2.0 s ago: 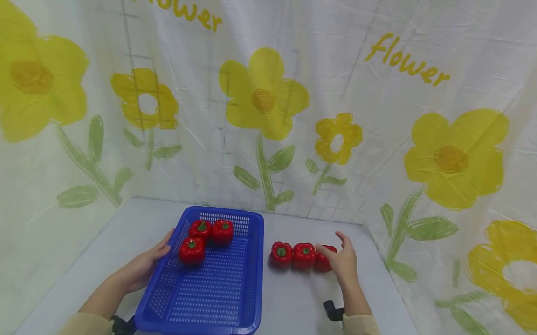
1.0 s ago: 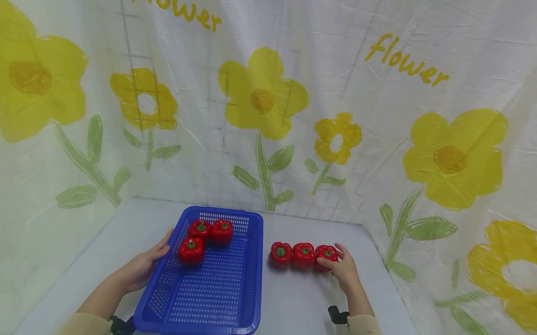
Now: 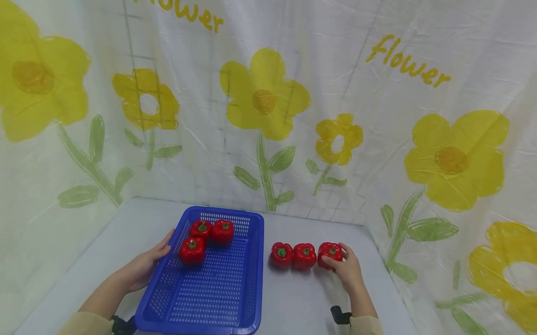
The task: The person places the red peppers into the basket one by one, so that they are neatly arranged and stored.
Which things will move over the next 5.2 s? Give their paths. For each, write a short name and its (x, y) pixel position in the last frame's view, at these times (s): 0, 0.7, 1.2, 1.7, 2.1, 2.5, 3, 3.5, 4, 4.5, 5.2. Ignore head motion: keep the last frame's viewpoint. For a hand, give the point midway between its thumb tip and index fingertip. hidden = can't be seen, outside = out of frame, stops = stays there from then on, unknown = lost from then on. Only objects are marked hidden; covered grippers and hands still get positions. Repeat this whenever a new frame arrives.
red bell pepper: (330, 255) (331, 246) (326, 242) (313, 236) (302, 233) (289, 231) (270, 230) (254, 231) (241, 232) (233, 233) (223, 237)
right hand: (329, 250) (331, 240) (325, 235) (313, 231) (301, 227) (288, 225) (268, 223) (251, 224) (238, 226) (230, 227) (220, 234)

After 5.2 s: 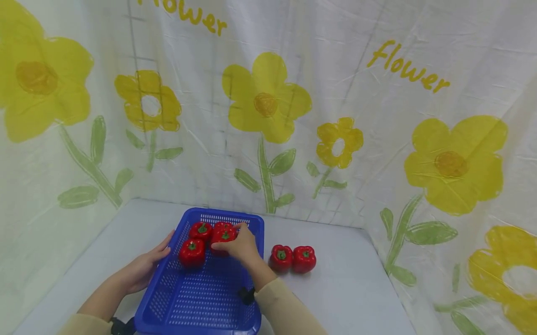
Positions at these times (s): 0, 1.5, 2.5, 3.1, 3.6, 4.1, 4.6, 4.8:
red bell pepper: (224, 239) (218, 249) stops
right hand: (221, 235) (214, 245) (220, 242) (221, 241) (223, 233) (228, 224) (241, 221) (246, 221)

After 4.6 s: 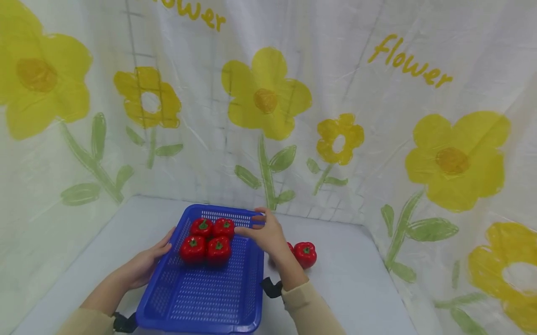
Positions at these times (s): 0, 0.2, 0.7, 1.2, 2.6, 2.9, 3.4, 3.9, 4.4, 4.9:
red bell pepper: (305, 254) (305, 254) (305, 254) (305, 254) (305, 254) (305, 254) (305, 253) (308, 252) (313, 247) (309, 241)
right hand: (242, 218) (246, 218) (260, 222) (275, 228) (305, 238) (304, 244) (303, 248) (306, 246) (312, 241) (308, 235)

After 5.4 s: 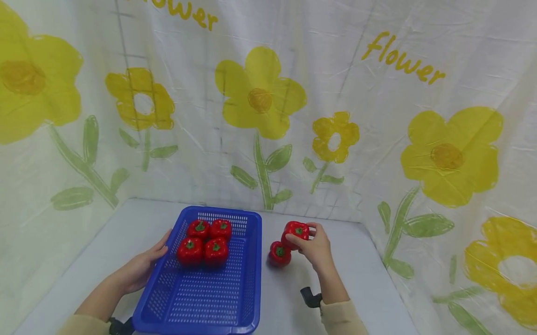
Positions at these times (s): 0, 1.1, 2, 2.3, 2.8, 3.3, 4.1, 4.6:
red bell pepper: (295, 235) (272, 228) (253, 228) (243, 232) (230, 235) (216, 243) (194, 256) (184, 265)
right hand: (295, 229) (271, 220) (249, 220) (239, 224) (227, 228) (211, 236) (192, 250) (186, 252)

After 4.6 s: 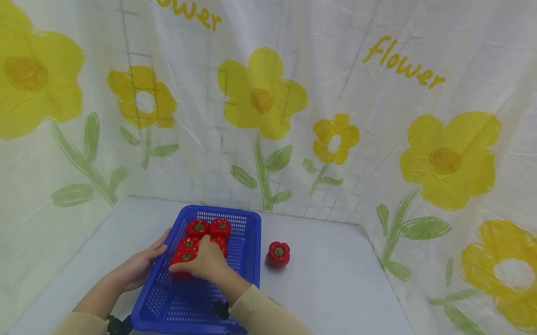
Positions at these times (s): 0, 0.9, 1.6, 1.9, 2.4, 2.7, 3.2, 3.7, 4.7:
right hand: (185, 251) (178, 259) (176, 263) (175, 263) (182, 257) (194, 250) (231, 230) (270, 230) (275, 251)

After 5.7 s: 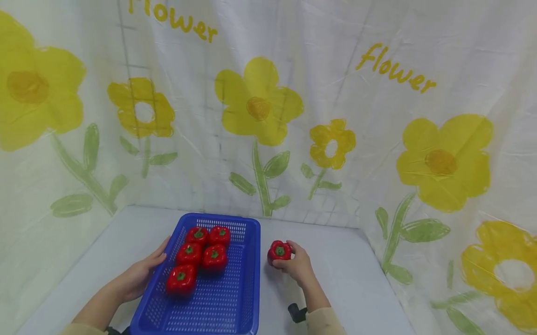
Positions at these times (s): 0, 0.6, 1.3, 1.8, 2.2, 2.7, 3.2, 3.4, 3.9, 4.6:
red bell pepper: (279, 254) (276, 240) (252, 239) (240, 250) (232, 260) (223, 272) (217, 278) (213, 279) (209, 283) (210, 283)
right hand: (277, 251) (274, 238) (250, 235) (235, 247) (228, 259) (219, 272) (213, 280) (210, 281) (206, 285) (205, 286)

